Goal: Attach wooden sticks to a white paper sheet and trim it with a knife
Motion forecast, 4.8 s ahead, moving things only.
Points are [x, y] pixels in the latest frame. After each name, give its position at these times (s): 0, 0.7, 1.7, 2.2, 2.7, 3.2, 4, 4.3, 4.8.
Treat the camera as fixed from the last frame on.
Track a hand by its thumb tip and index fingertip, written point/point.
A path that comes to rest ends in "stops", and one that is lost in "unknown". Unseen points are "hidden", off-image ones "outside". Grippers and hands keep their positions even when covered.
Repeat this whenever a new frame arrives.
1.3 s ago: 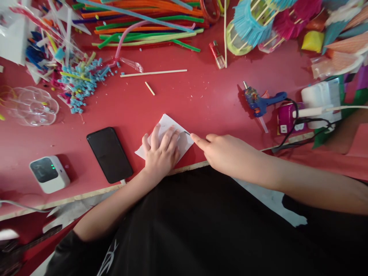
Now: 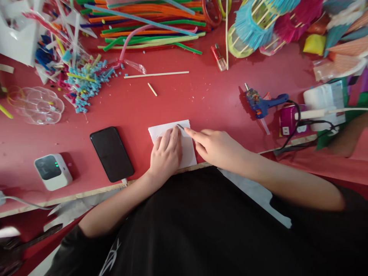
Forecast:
white foam paper sheet: [174, 146] [174, 145] [174, 145] [174, 145] [173, 145] [173, 145] [175, 150] [174, 127] [166, 105]
green and black utility knife: [197, 139] [194, 139] [195, 140] [194, 139] [196, 141] [197, 141] [211, 119] [217, 103] [197, 87]
left hand: [179, 148]/[182, 131] [178, 147]/[182, 131] [178, 146]/[182, 131] [178, 146]/[181, 130] [179, 147]/[181, 131] [179, 147]/[182, 131] [173, 145]/[163, 128] [160, 120]/[158, 120] [130, 90]/[134, 83]
right hand: [198, 142]/[185, 129] [201, 147]/[184, 131] [202, 149]/[185, 133] [201, 148]/[185, 132] [207, 149]/[187, 133] [210, 150]/[189, 135] [207, 121]/[203, 107] [211, 107]/[209, 96] [183, 92]/[188, 89]

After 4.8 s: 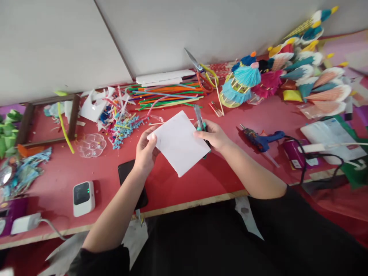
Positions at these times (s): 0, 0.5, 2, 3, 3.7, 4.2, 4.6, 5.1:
white foam paper sheet: [180, 143] [168, 145] [171, 149] [183, 149] [178, 172] stops
green and black utility knife: [202, 130] [200, 142] [200, 136] [215, 125] [204, 141] [205, 163] [203, 166] [202, 166]
left hand: [158, 135]/[159, 129] [157, 139]/[155, 135] [159, 144]/[157, 140] [171, 150]/[167, 144] [180, 155]/[177, 144] [184, 182]/[186, 174] [188, 182]/[188, 165] [186, 180]/[186, 164]
right hand: [192, 134]/[197, 130] [194, 136]/[189, 133] [200, 132]/[194, 127] [210, 124]/[211, 112] [196, 139]/[194, 133] [202, 163]/[187, 152] [201, 166]/[189, 155] [203, 166]/[189, 157]

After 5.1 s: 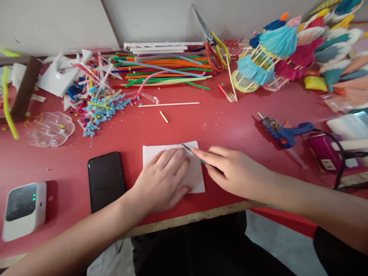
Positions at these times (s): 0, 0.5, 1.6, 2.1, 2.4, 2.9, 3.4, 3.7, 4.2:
white foam paper sheet: [174, 169] [174, 169] [174, 168] [174, 168] [174, 167] [175, 168] [174, 172] [174, 176] [176, 178]
green and black utility knife: [209, 165] [208, 164] [207, 159] [213, 165] [219, 170] [234, 184] [253, 162] [240, 155] [234, 166]
white triangular offcut with a tail: hidden hidden hidden hidden hidden [200, 153] [223, 126] [205, 120] [197, 126]
left hand: [186, 184]/[187, 161] [186, 185]/[184, 154] [187, 183]/[184, 154] [189, 183]/[187, 153] [190, 182]/[187, 152] [188, 183]/[187, 153] [189, 176]/[178, 149] [195, 171]/[174, 153] [187, 187]/[195, 167]
right hand: [210, 164]/[191, 151] [213, 166]/[190, 151] [214, 164]/[189, 150] [221, 170]/[196, 154] [229, 176]/[204, 159] [239, 185]/[216, 168] [252, 163]/[237, 144] [237, 154]/[220, 137] [231, 166]/[212, 148]

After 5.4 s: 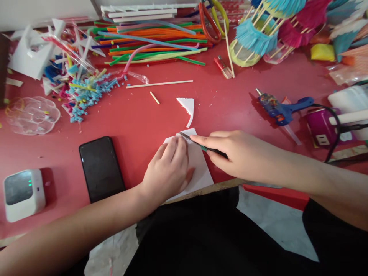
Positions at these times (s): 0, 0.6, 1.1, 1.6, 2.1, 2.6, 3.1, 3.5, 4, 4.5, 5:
white foam paper sheet: [185, 164] [185, 165] [186, 164] [185, 164] [186, 164] [175, 167] [163, 167] [162, 166] [163, 166] [175, 168] [174, 169]
green and black utility knife: [210, 150] [209, 152] [213, 155] [221, 161] [234, 171] [241, 162] [210, 153] [212, 156] [225, 165] [227, 146] [224, 146]
tiny white scrap: hidden hidden hidden hidden hidden hidden hidden hidden [193, 146] [180, 132] [168, 119]
left hand: [192, 166]/[185, 143] [191, 167]/[186, 141] [192, 167]/[187, 141] [193, 165]/[187, 142] [190, 166]/[186, 142] [181, 168]/[189, 150] [181, 178]/[188, 157] [184, 173]/[189, 155] [183, 172]/[187, 155] [181, 161]/[185, 144] [179, 112]/[181, 110]
right hand: [212, 151]/[188, 137] [210, 154]/[189, 139] [215, 156]/[194, 144] [226, 164]/[201, 149] [232, 172]/[210, 157] [234, 160]/[224, 138] [208, 155]/[191, 139] [213, 157]/[191, 142] [226, 165]/[202, 150] [221, 148]/[208, 126] [213, 145]/[200, 126]

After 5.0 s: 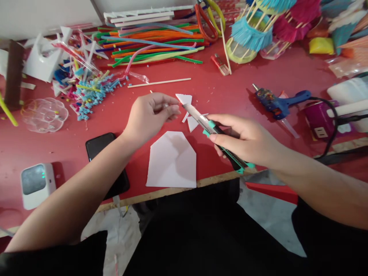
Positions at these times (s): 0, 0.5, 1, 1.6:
white foam paper sheet: [172, 161] [172, 160] [183, 154] [183, 158]
green and black utility knife: [219, 138] [208, 115] [204, 138] [205, 141]
white triangular offcut with a tail: [186, 101] [183, 95] stops
plain white triangular offcut: [193, 123] [183, 109] stops
tiny white scrap: [167, 115] [157, 104] stops
left hand: [176, 108]/[178, 106] [170, 156]/[182, 151] [182, 162]/[178, 140] [178, 165]/[179, 144]
right hand: [209, 138]/[196, 121] [197, 111]/[189, 103] [199, 142]/[184, 128] [205, 144]/[185, 132]

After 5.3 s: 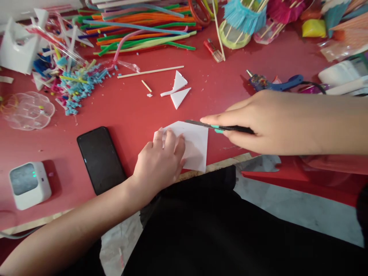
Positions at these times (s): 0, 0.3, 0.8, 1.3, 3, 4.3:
white foam paper sheet: [183, 147] [183, 146] [182, 145] [182, 146] [183, 146] [175, 142]
green and black utility knife: hidden [216, 138] [212, 140] [211, 141] hidden [208, 145]

